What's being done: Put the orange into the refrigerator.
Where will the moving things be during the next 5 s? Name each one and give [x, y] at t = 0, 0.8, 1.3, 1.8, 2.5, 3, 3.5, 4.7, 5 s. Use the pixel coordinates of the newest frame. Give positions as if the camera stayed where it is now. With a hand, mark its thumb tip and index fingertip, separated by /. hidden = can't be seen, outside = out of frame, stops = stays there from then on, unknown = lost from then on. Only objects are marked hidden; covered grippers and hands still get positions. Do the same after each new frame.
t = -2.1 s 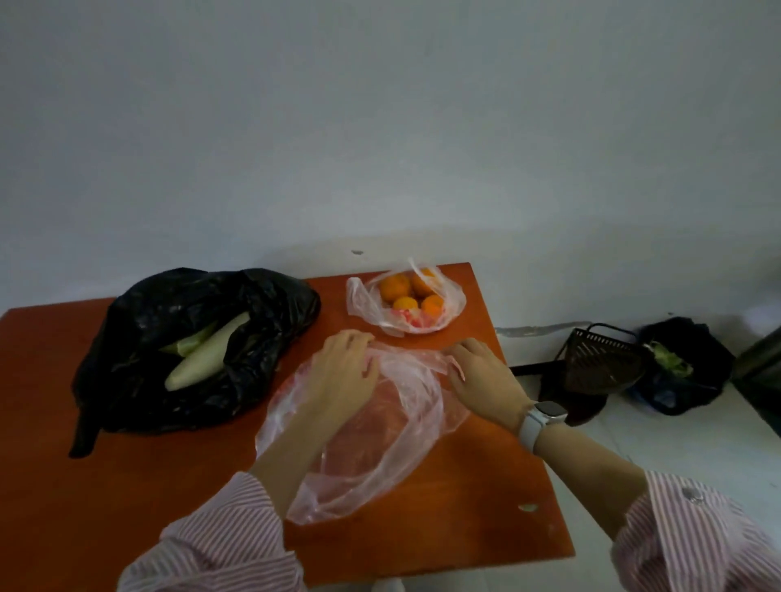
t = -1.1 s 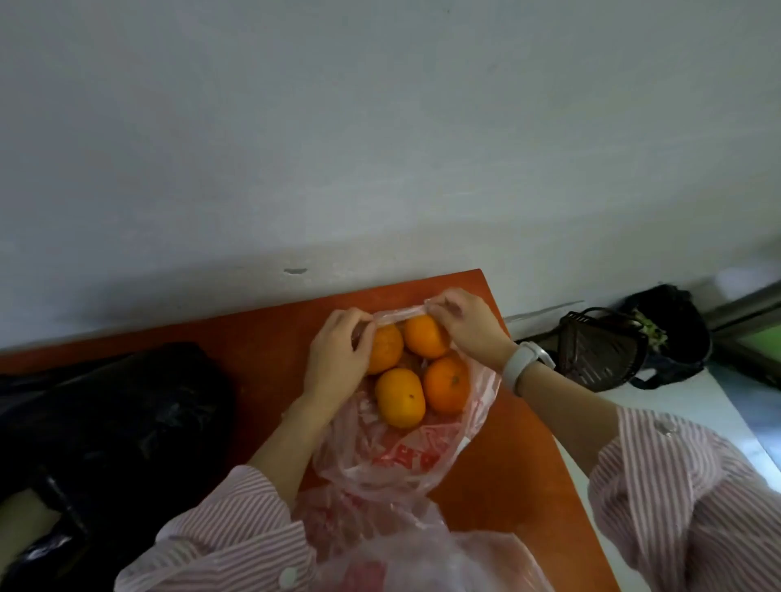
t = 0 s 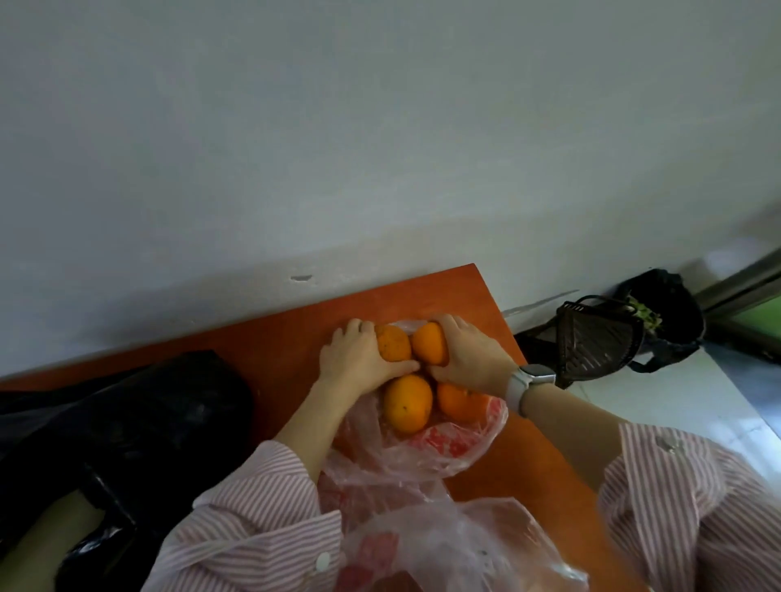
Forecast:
orange: [390, 345] [326, 351] outside hidden hidden hidden hidden hidden hidden
orange: [431, 344] [500, 388] outside hidden hidden hidden hidden hidden hidden
left hand: [417, 365]/[370, 324] [341, 334]/[306, 315] outside unknown
right hand: [425, 365]/[425, 313] [475, 410]/[503, 344] outside unknown

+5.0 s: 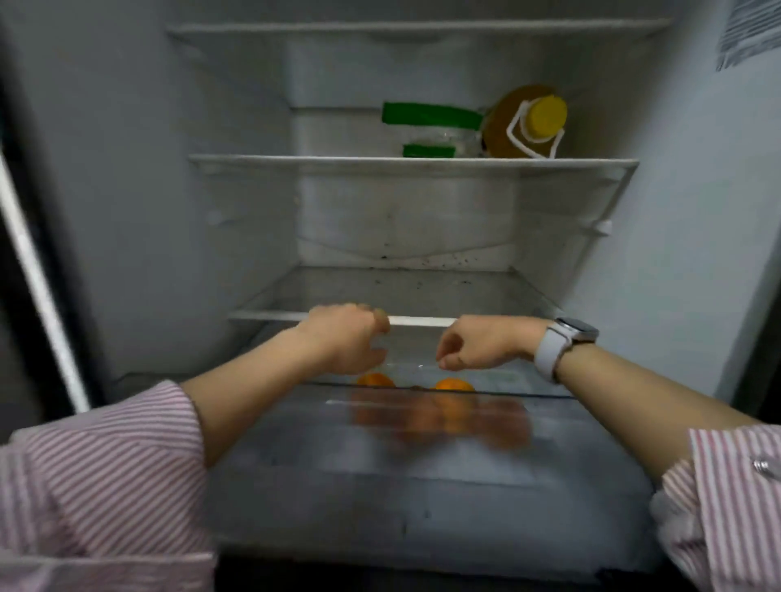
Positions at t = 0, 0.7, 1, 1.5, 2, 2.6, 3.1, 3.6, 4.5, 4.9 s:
left hand: [387, 348]/[390, 321] outside unknown
right hand: [438, 362]/[438, 364] outside unknown

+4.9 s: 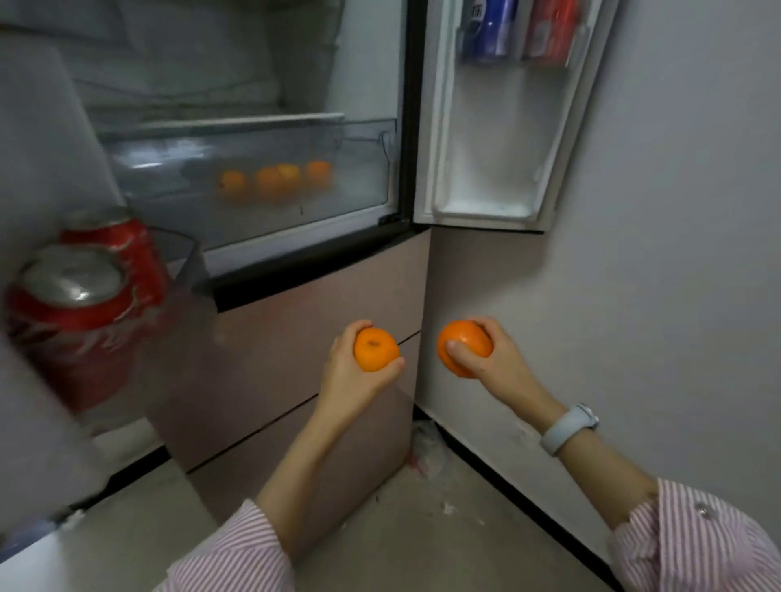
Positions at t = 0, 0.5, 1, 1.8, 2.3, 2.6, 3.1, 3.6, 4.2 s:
orange: [376, 349] [345, 83] [287, 102] [297, 150] [305, 152] stops
orange: [464, 347] [414, 114] [325, 102] [327, 146] [335, 151] stops
clear refrigerator drawer: [259, 186] [259, 186] [259, 186] [259, 186] [259, 186] [259, 186] [298, 170] [268, 159] [268, 153]
left hand: [402, 366]/[373, 324] [362, 108]/[332, 71] [301, 124]/[287, 110] [319, 182]/[309, 165] [302, 152]/[302, 141] [292, 122]/[288, 115] [300, 177]/[282, 136] [267, 167]/[253, 115] [284, 212]/[264, 179]
right hand: [445, 348]/[459, 323] [394, 126]/[401, 104] [305, 122]/[299, 110] [334, 179]/[323, 167] [321, 158]/[317, 153] [307, 108]/[306, 113] [333, 184]/[327, 131] [308, 154]/[295, 112] [321, 206]/[306, 186]

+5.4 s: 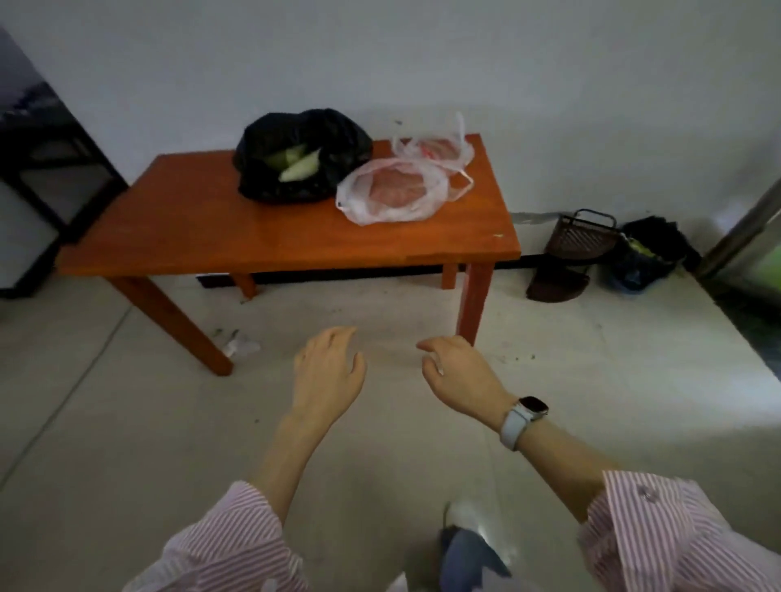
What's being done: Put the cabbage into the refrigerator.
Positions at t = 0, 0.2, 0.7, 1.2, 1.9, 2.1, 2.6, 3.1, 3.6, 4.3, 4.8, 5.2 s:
black plastic bag: [300, 154] [300, 154] [300, 154] [300, 154] [294, 154] [295, 156] [301, 163] [303, 161] [313, 183] [311, 172] [305, 163] [298, 149]
left hand: [355, 351]/[348, 327] [321, 297]/[315, 281] [269, 180]/[264, 169] [274, 157]/[253, 121] [256, 118]/[260, 123] [257, 121]/[259, 126] [256, 124]/[257, 126] [261, 129]/[259, 132] [251, 177]/[257, 172] [271, 172]/[251, 165] [252, 146]/[247, 143] [248, 121]/[249, 117]
right hand: [423, 353]/[418, 340] [374, 293]/[372, 289] [320, 180]/[319, 178] [298, 147]/[298, 117] [302, 112]/[300, 106] [295, 125]/[287, 118] [300, 115]/[292, 118] [299, 129]/[304, 125] [320, 147]/[311, 135] [302, 137]/[320, 142] [307, 117]/[303, 117] [261, 132]/[265, 122]

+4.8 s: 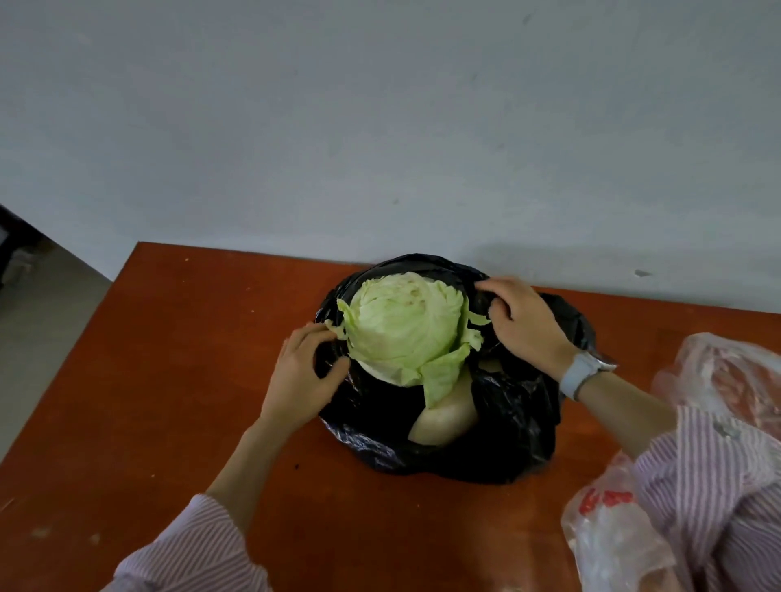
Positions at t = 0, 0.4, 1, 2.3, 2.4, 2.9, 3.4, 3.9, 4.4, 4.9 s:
black plastic bag: [454, 378] [456, 374] [444, 364] [423, 380] stops
green cabbage: [405, 327] [394, 351] [404, 385] outside outside outside hidden hidden hidden hidden
left hand: [348, 351]/[333, 324] [352, 317]/[352, 289] [363, 280]/[360, 288] [341, 562]/[327, 474] outside/[300, 534] outside outside unknown
right hand: [490, 297]/[472, 280] [386, 358]/[390, 305] [415, 418]/[408, 360] outside/[369, 573] outside/[401, 579] outside outside unknown

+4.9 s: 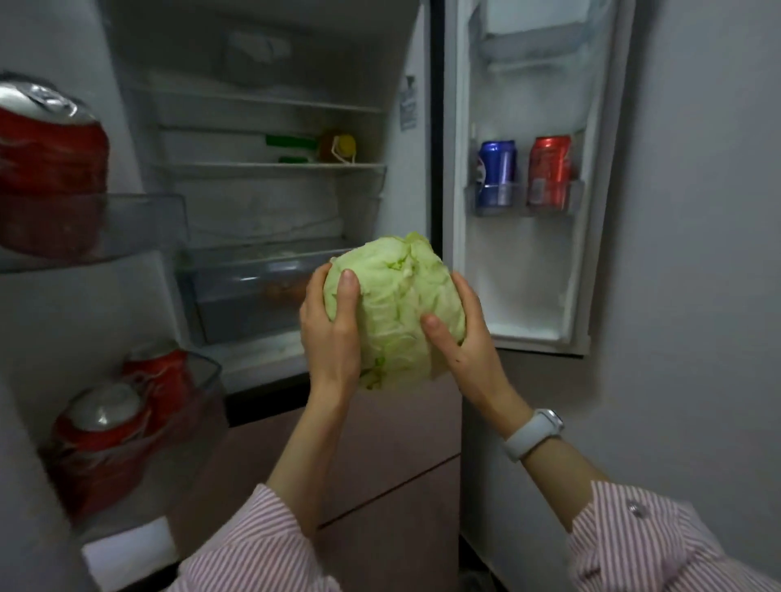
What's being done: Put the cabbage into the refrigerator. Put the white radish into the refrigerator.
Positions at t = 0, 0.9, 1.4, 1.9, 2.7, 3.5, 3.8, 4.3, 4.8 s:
green cabbage: [393, 310] [337, 198] [324, 208] [326, 207] [354, 223] hidden hidden hidden hidden
left hand: [346, 271]/[343, 258] [342, 198]/[305, 176] [325, 206]/[303, 196] [310, 215]/[303, 208] [335, 514]/[316, 504] unknown
right hand: [422, 314]/[445, 266] [345, 187]/[348, 193] [335, 198]/[333, 206] [344, 214]/[350, 217] [370, 452]/[356, 452] unknown

